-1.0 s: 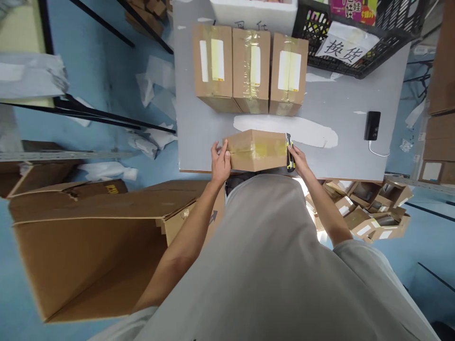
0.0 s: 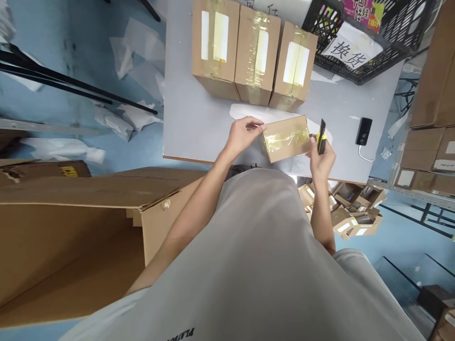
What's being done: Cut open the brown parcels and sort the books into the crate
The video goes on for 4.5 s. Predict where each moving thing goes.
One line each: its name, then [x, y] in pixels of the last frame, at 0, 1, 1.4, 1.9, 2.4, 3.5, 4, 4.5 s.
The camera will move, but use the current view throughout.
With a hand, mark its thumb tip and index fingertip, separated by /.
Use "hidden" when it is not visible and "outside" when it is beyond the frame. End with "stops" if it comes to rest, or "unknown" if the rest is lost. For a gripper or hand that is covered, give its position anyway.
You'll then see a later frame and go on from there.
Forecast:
small brown cardboard parcel: [286, 138] [285, 137] [285, 135] [284, 138] [284, 139] [283, 144] [271, 142] [260, 141]
black and yellow utility knife: [321, 138] [266, 150] [268, 152] [272, 163] [321, 152] hidden [317, 162] [317, 162]
left hand: [265, 127]/[264, 126] [265, 130]/[262, 128] [263, 128]/[262, 127] [262, 130]/[261, 127] [264, 145]/[263, 123] [250, 157]/[255, 148] [257, 141]/[250, 132] [245, 140]/[230, 124]
right hand: [309, 139]/[307, 137] [268, 156]/[270, 143] [269, 162]/[272, 152] [277, 174]/[275, 166] [316, 152]/[324, 147] [302, 139]/[298, 132] [292, 140]/[288, 134] [289, 153]/[291, 141]

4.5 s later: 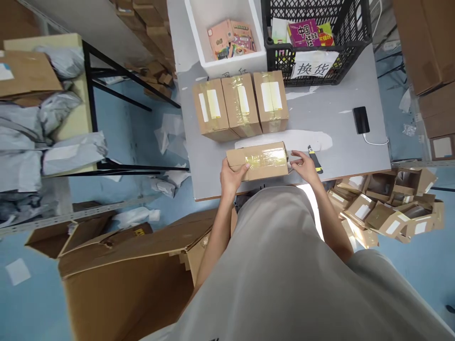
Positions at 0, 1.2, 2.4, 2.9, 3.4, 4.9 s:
black and yellow utility knife: [316, 161] [316, 161] [309, 165] [299, 163] [299, 158] [316, 157]
left hand: [249, 165]/[234, 157] [255, 161]/[238, 153] [292, 148]/[294, 144] [292, 149]/[294, 144] [291, 150]/[295, 144] [247, 167]/[225, 157]
right hand: [290, 163]/[288, 152] [289, 153]/[281, 144] [307, 174]/[311, 158] [299, 174]/[299, 158] [295, 174]/[296, 154] [315, 171]/[320, 160]

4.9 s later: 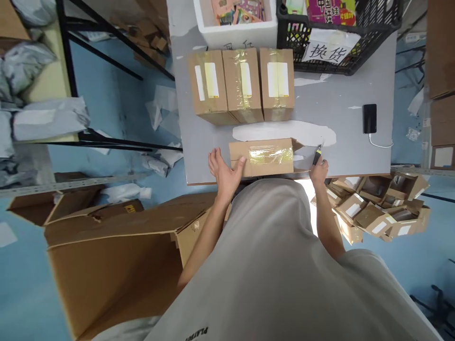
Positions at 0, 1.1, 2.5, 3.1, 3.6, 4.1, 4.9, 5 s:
small brown cardboard parcel: [264, 157] [249, 153] [246, 158] [262, 149] [272, 155] [274, 149] [271, 156] [270, 156]
pink children's book: hidden hidden hidden [256, 160] [256, 160] [256, 160] [273, 156] [275, 156]
translucent white wrapping sheet: hidden hidden hidden [256, 160] [256, 160] [256, 160] [273, 156] [275, 156]
left hand: [244, 158]/[220, 143] [234, 161]/[218, 143] [234, 164]/[209, 143] [241, 153]/[232, 136] [254, 166]/[257, 156] [260, 167]/[264, 154] [268, 160]/[269, 151] [271, 159]/[271, 152]
right hand: [314, 168]/[321, 157] [284, 158]/[283, 156] [275, 150]/[270, 152] [298, 141]/[291, 141] [302, 147]/[305, 138] [307, 152]/[309, 140] [290, 161]/[300, 145] [290, 163]/[301, 146]

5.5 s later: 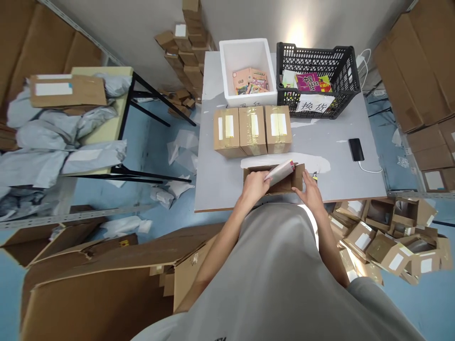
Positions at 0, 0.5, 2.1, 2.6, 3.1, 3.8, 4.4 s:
small brown cardboard parcel: [276, 180] [219, 203] stops
pink children's book: [279, 173] [252, 174] [227, 194] [188, 222] [116, 243] [75, 270] [94, 236]
translucent white wrapping sheet: [279, 173] [255, 175] [249, 187] [238, 196] [244, 200] [218, 218] [205, 206]
left hand: [269, 179]/[270, 181] [247, 173]/[248, 174] [247, 177]/[250, 172] [261, 201]/[254, 178] [194, 199]/[205, 189] [200, 207]/[209, 198] [222, 210]/[222, 193]
right hand: [291, 185]/[300, 171] [282, 172]/[279, 164] unknown

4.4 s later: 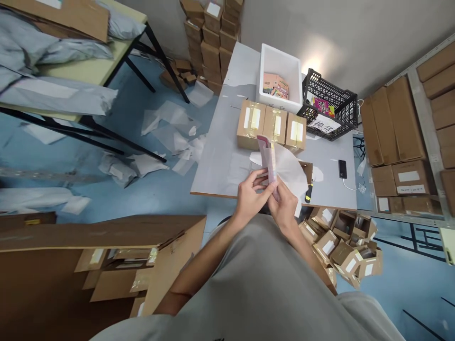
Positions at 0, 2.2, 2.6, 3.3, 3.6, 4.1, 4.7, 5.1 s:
pink children's book: [268, 164] [309, 177] [331, 177] [295, 166] [290, 160] [302, 164] [291, 161] [304, 166]
translucent white wrapping sheet: [288, 172] hidden [276, 156] [247, 153] stops
right hand: [270, 189]/[268, 174] [327, 186]/[319, 187] [352, 184]/[345, 175] [315, 171]/[308, 166] [304, 176]/[304, 161] [316, 175]/[304, 170] [309, 180]/[308, 164] [311, 177]/[298, 174]

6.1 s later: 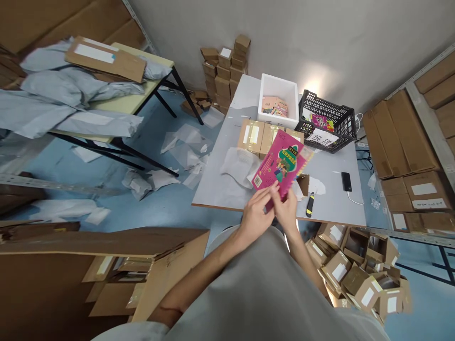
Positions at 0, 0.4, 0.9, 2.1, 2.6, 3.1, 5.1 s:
pink children's book: [280, 167] [281, 171] [264, 170] [271, 191] [270, 188] [270, 183] [241, 180]
translucent white wrapping sheet: [239, 166] [239, 166] [239, 166] [239, 166] [239, 166] [239, 166] [280, 185]
left hand: [282, 202]/[284, 193] [252, 175]/[257, 174] [260, 180]/[262, 180] [250, 178]/[251, 182] [246, 183]/[251, 177] [247, 178]/[246, 183] unknown
right hand: [272, 185]/[272, 180] [292, 181]/[286, 177] [281, 181]/[286, 171] [285, 194]/[286, 187] [295, 186]/[296, 181] [290, 188]/[287, 194] [232, 204]/[230, 202]

